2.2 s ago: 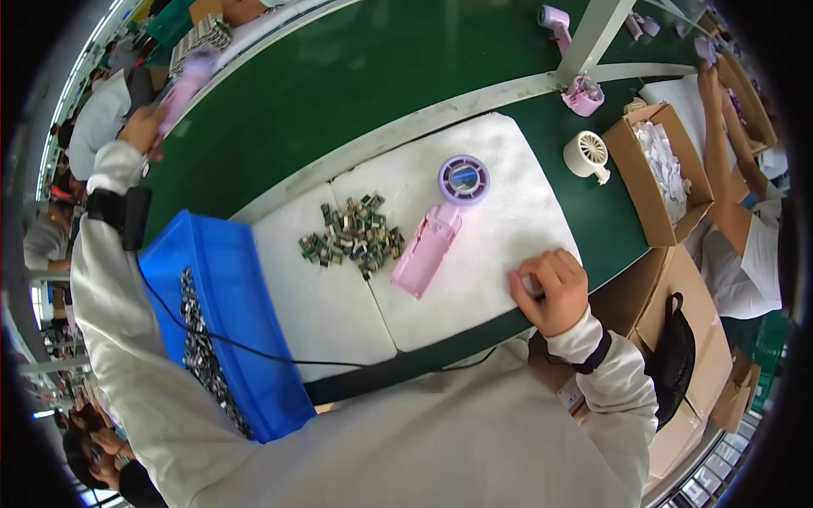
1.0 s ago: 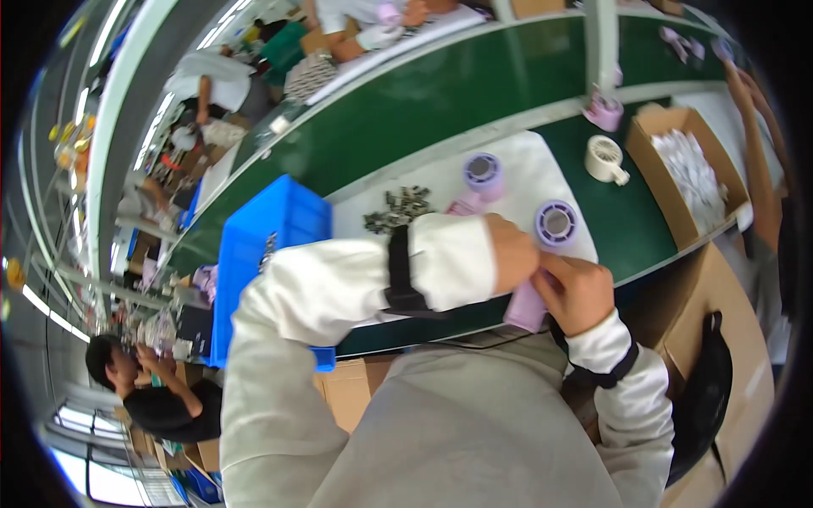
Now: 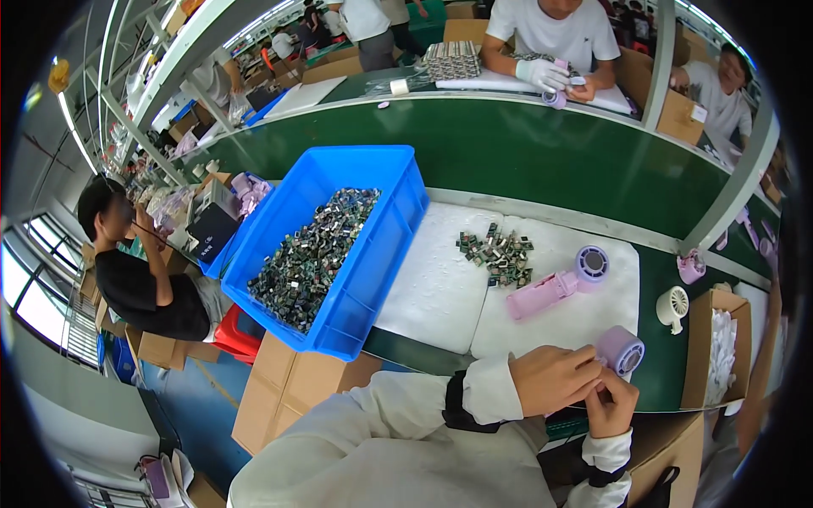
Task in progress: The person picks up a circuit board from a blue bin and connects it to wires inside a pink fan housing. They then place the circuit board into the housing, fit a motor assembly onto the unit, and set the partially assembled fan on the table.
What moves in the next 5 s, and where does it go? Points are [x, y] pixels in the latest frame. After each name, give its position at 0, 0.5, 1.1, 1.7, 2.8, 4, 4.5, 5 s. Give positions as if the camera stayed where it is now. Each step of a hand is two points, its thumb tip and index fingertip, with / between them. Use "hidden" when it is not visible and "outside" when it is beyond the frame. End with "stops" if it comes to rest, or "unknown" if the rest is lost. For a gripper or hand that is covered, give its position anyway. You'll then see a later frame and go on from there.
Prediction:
pink fan housing with purple head: [610, 362] [601, 374] [583, 374] [591, 370] [571, 376] [580, 381] [585, 372] [573, 369]
small green circuit board: hidden hidden hidden [524, 343] [547, 379] [565, 390] [575, 376] [553, 371]
left hand: [588, 390]/[587, 376] [566, 406]/[574, 388] [494, 295]/[502, 270] [510, 338]/[524, 321] [531, 380]/[552, 367] [548, 394]/[565, 384] [558, 382]/[573, 371] [538, 377]/[557, 361]
right hand: [584, 383]/[590, 371] [591, 381]/[594, 378] [563, 395]/[566, 388] [570, 383]/[574, 375] [554, 391]/[561, 381] [565, 400]/[576, 395] [581, 393]/[586, 386] [568, 386]/[573, 373]

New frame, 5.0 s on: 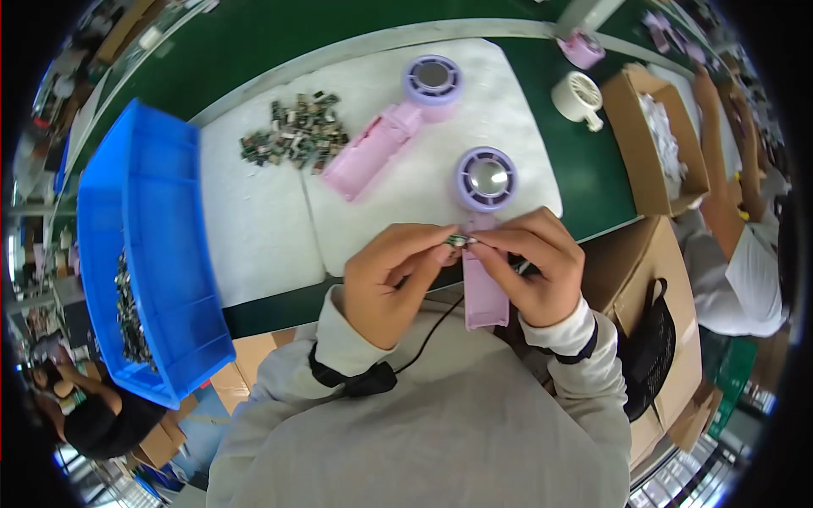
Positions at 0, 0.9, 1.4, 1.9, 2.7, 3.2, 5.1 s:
pink fan housing with purple head: [484, 226] [530, 206] [541, 205] [540, 211] [614, 42] outside outside
pink fan housing with purple head: [396, 124] [396, 124] [396, 124] [396, 124] [396, 124] [396, 124] [437, 199]
small green circuit board: [457, 241] [495, 244] hidden hidden hidden hidden hidden
left hand: [440, 257]/[455, 227] [473, 258]/[486, 240] [480, 259]/[494, 234] [479, 269]/[488, 234] [334, 188]/[298, 139] [322, 165]/[309, 145] [394, 259]/[387, 208]
right hand: [487, 249]/[486, 232] [510, 238]/[505, 230] [502, 242]/[504, 234] [496, 243]/[500, 238] outside/[593, 8] [424, 11]/outside [428, 218]/[416, 183]

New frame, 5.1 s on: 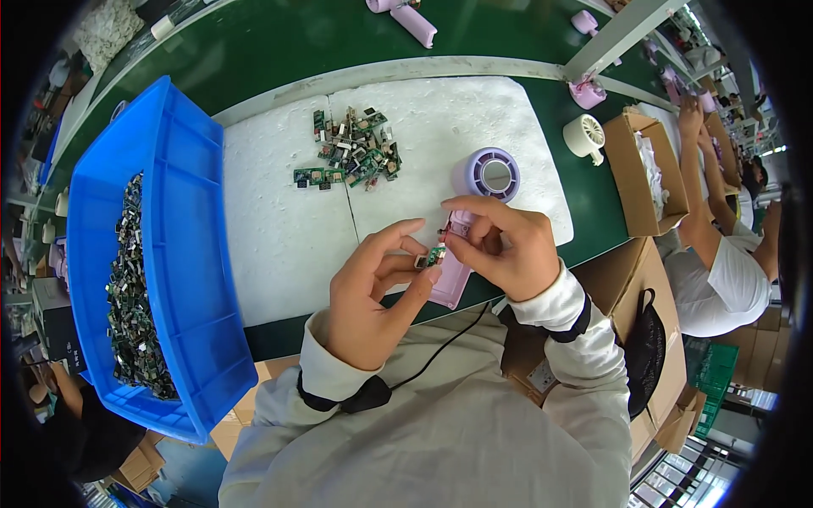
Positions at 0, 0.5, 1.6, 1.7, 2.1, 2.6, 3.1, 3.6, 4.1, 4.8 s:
pink fan housing with purple head: [467, 222] [460, 224] [452, 236] [450, 229] [449, 233] [444, 231] [448, 235] [447, 239] [447, 241] [447, 234]
small green circuit board: [432, 257] [360, 234] [340, 199] stops
left hand: [431, 279]/[426, 230] [377, 251]/[369, 207] [410, 268]/[430, 243] [409, 263]/[428, 236] [411, 249]/[438, 223] [393, 258]/[425, 228] [391, 265]/[431, 228] [397, 262]/[429, 225] [397, 260]/[430, 227] [397, 259]/[435, 229]
right hand: [457, 240]/[450, 207] [461, 255]/[451, 212] [463, 263]/[491, 202] [460, 260]/[490, 199] [459, 260]/[492, 199] [459, 262]/[489, 204] [461, 262]/[490, 203] [460, 271]/[489, 205] [459, 276]/[487, 207] [463, 270]/[487, 205]

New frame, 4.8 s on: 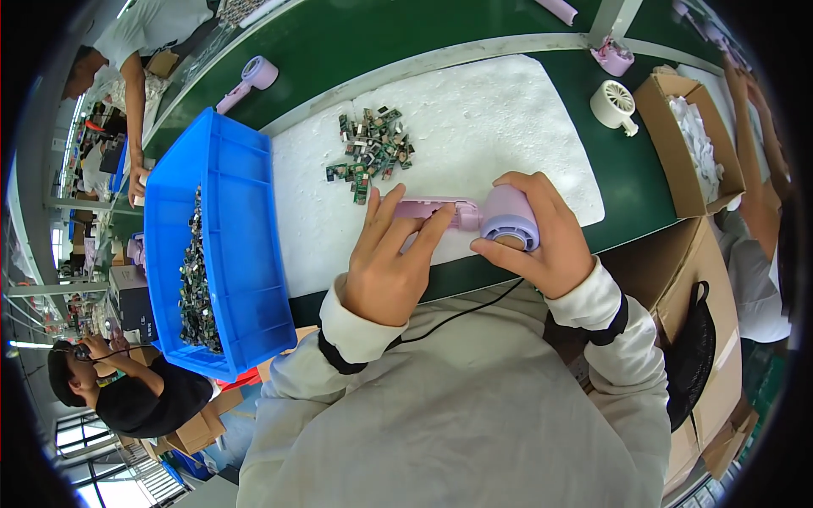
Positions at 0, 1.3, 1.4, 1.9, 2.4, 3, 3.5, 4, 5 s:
pink fan housing with purple head: [466, 215] [474, 208] [472, 208] [484, 211] [488, 226] [487, 230] [491, 228] [489, 228] [484, 227]
left hand: [420, 240]/[449, 210] [424, 231]/[456, 205] [425, 232]/[456, 201] [430, 224]/[451, 194] [431, 242]/[456, 212] [432, 252]/[451, 224] [436, 247]/[454, 220] [427, 252]/[437, 223] [447, 244]/[460, 222]
right hand: [480, 250]/[504, 185] [491, 244]/[509, 179] [490, 237]/[508, 175] [507, 226]/[512, 177] [508, 240]/[513, 190] [503, 247]/[516, 195] stops

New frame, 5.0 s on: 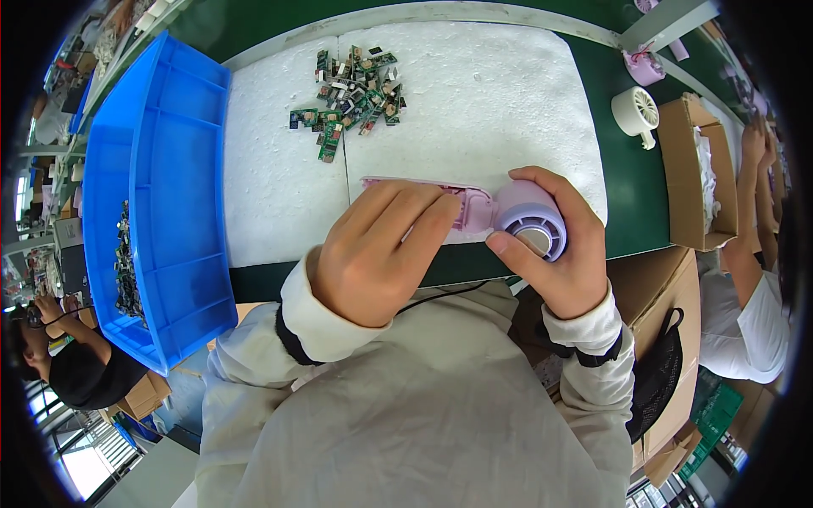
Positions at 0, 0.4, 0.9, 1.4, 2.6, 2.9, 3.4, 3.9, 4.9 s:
pink fan housing with purple head: [475, 212] [475, 209] [473, 207] [476, 209] [494, 213] [498, 214] [500, 208] [509, 207] [510, 210]
small green circuit board: [329, 145] [329, 145] [329, 145] [329, 145] [329, 145] [329, 145] [330, 138] [350, 164] [465, 218]
left hand: [427, 224]/[451, 202] [413, 221]/[446, 195] [424, 232]/[447, 193] [429, 221]/[441, 194] [434, 228]/[459, 212] [464, 223]/[475, 205] [322, 154]/[309, 120] [335, 184]/[337, 154] [443, 236]/[462, 206]
right hand: [494, 240]/[519, 174] [489, 237]/[518, 180] [492, 229]/[515, 173] [488, 226]/[516, 173] [539, 183]/[579, 138] [483, 228]/[480, 196] [486, 215]/[483, 203] [486, 230]/[483, 214] [490, 240]/[489, 228]

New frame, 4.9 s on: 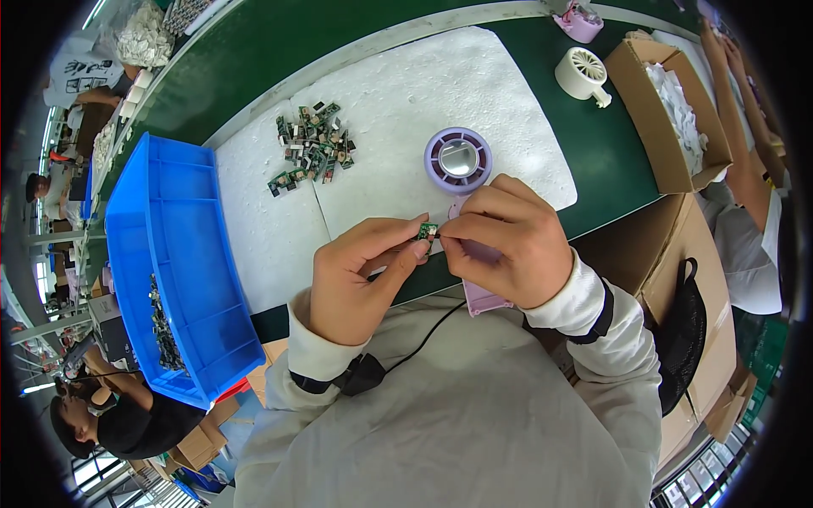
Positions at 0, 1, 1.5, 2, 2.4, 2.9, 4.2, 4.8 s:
pink fan housing with purple head: [470, 213] [467, 208] [466, 205] [466, 204] [468, 207] [466, 207] [476, 216] [509, 183]
small green circuit board: [427, 232] [434, 214] [428, 216] [434, 219] [439, 229] [439, 226] [456, 230] hidden
left hand: [416, 252]/[426, 221] [420, 235]/[421, 198] [417, 237]/[423, 206] [424, 240]/[428, 207] [428, 250]/[433, 217] [425, 242]/[433, 213] [436, 255]/[446, 224] [376, 262]/[360, 213]
right hand: [460, 245]/[452, 235] [459, 242]/[448, 217] [461, 257]/[440, 240] [471, 236]/[461, 218] [473, 237]/[469, 218] [469, 235]/[456, 215] [473, 239]/[469, 231] [510, 159]/[506, 152]

